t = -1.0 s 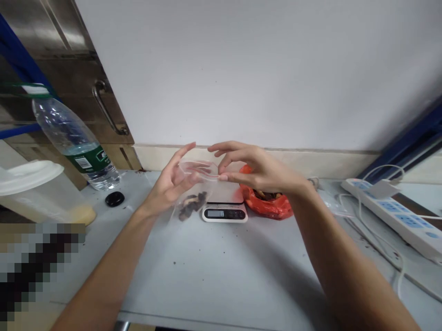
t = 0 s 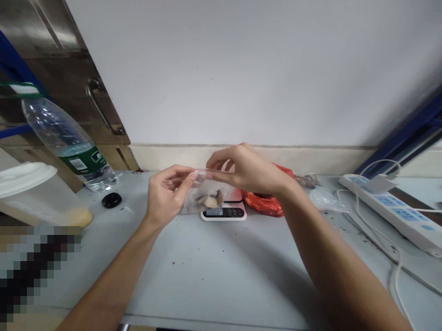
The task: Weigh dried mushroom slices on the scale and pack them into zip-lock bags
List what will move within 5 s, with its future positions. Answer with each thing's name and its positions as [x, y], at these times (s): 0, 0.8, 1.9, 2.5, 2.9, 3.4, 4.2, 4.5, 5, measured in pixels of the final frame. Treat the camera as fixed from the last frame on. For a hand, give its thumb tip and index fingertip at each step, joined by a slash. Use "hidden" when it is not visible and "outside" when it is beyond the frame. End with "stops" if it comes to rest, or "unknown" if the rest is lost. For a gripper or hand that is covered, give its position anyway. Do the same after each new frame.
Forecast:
clear zip-lock bag: [206, 192] [213, 188] [325, 191] [325, 195] stops
handful of dried mushroom slices: hidden hidden hidden hidden hidden [260, 189] [268, 178] [276, 172] [248, 164]
left hand: [202, 172]/[197, 176] [200, 172]/[199, 181] [281, 201]/[277, 205] [228, 190]/[230, 185] [222, 196]/[227, 190] [221, 197]/[225, 196] [220, 196]/[223, 196] [217, 194]/[220, 194] [207, 186]/[211, 186]
right hand: [208, 175]/[208, 178] [239, 172]/[240, 176] [314, 199]/[303, 182] unknown

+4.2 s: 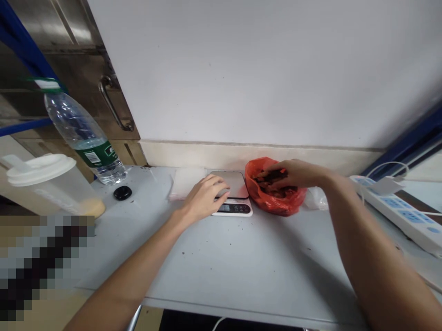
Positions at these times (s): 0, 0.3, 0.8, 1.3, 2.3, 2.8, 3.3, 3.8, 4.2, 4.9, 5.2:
handful of dried mushroom slices: [274, 176] [283, 170] [256, 161] [232, 176] [230, 184] stops
small dried mushroom slice: hidden hidden hidden hidden hidden hidden hidden [264, 170] [279, 159] [239, 175] [236, 178]
left hand: [227, 192]/[229, 192] [224, 190]/[227, 190] [215, 182]/[218, 182] [213, 183]/[215, 178] [212, 182]/[213, 178] [203, 195]/[204, 183] [204, 195]/[205, 184] stops
right hand: [275, 183]/[261, 179] [278, 179]/[263, 173] [254, 169]/[236, 161] [233, 183]/[221, 174] [271, 172]/[256, 170] [276, 181]/[263, 175] [275, 195]/[265, 186] [269, 174]/[259, 174] [281, 166]/[269, 165] [245, 177]/[235, 170] [268, 184]/[261, 188]

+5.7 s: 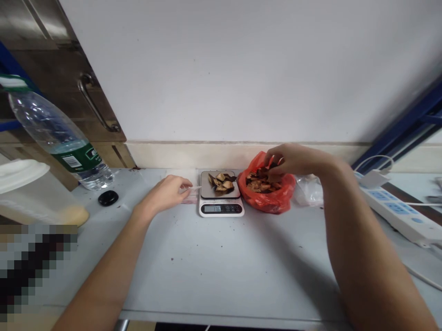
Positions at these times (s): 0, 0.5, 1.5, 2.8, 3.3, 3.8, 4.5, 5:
clear zip-lock bag: [189, 188] [186, 182] [189, 178] [192, 181] [191, 180] [196, 177] [193, 173] [195, 179]
dark dried mushroom slice: hidden hidden hidden [244, 166] [216, 179] hidden hidden hidden
left hand: [189, 190]/[192, 189] [181, 179]/[190, 176] [189, 170]/[191, 164] [182, 176]/[192, 177] [183, 176]/[189, 177] [201, 172]/[198, 165] [200, 184]/[194, 157] [200, 189]/[196, 164]
right hand: [272, 174]/[262, 169] [241, 172]/[237, 178] [199, 178]/[202, 186] [250, 171]/[238, 165] [220, 176]/[209, 174] [213, 169]/[208, 170] [221, 143]/[222, 147] [214, 187]/[211, 176]

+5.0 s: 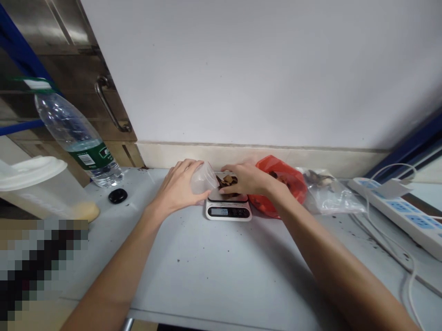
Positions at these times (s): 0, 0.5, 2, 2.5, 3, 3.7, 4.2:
clear zip-lock bag: [204, 180] [206, 184] [210, 182] [197, 168] [201, 173] [207, 183] [210, 180]
handful of dried mushroom slices: [227, 183] hidden [218, 181] [195, 178] [196, 183] [203, 192] [202, 196]
left hand: [208, 190]/[205, 166] [211, 195]/[209, 171] [220, 196]/[215, 162] [207, 174]/[200, 150] [207, 180]/[205, 152] [214, 195]/[212, 164] [217, 182]/[214, 152]

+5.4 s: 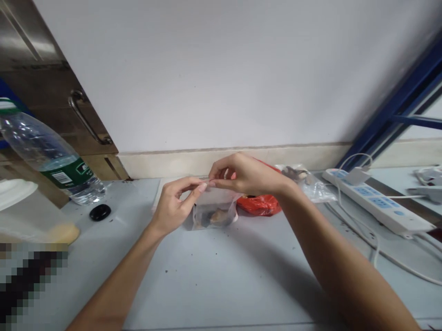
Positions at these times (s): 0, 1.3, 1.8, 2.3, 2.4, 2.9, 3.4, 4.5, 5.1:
clear zip-lock bag: [215, 206] [287, 195] [310, 180] [308, 186] [305, 185] [301, 190] stops
handful of dried mushroom slices: [215, 217] [267, 207] hidden hidden hidden hidden hidden hidden hidden
clump of dried mushroom slices: hidden hidden hidden hidden hidden hidden hidden [258, 171] [232, 161]
left hand: [206, 185]/[209, 190] [297, 166]/[287, 168] [264, 186]/[257, 190] [246, 194]/[241, 195] [244, 193]/[240, 195] [239, 200]/[241, 198] [222, 204]/[227, 204] [219, 205]/[223, 206] [198, 192]/[201, 192]
right hand: [206, 185]/[213, 190] [277, 181]/[267, 190] [286, 194]/[279, 170] [297, 165]/[297, 159] [297, 169]/[296, 162] [265, 175]/[261, 176] [246, 196]/[238, 191] [260, 183]/[252, 178] [234, 164]/[225, 157]

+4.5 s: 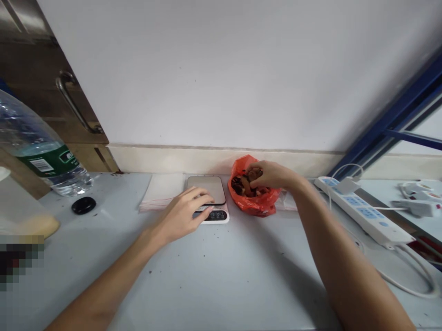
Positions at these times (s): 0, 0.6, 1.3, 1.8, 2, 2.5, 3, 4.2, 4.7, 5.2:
clump of dried mushroom slices: [253, 174] [227, 162] [208, 182] [205, 192] stops
tan dried mushroom slice: hidden hidden hidden [215, 175] [218, 172] [225, 170] [203, 173] hidden hidden hidden
left hand: [211, 206]/[215, 207] [190, 191]/[194, 191] [193, 198]/[194, 199] [193, 198]/[195, 199] [191, 197]/[193, 196] [186, 195]/[188, 194] [186, 195]/[189, 193] [190, 197]/[192, 195] stops
right hand: [254, 186]/[247, 181] [230, 165]/[221, 157] [210, 179]/[205, 171] [217, 187]/[206, 180] [219, 177]/[210, 175] [224, 177]/[218, 173] [201, 177]/[206, 171] [259, 183]/[255, 182] [237, 195]/[237, 191] unknown

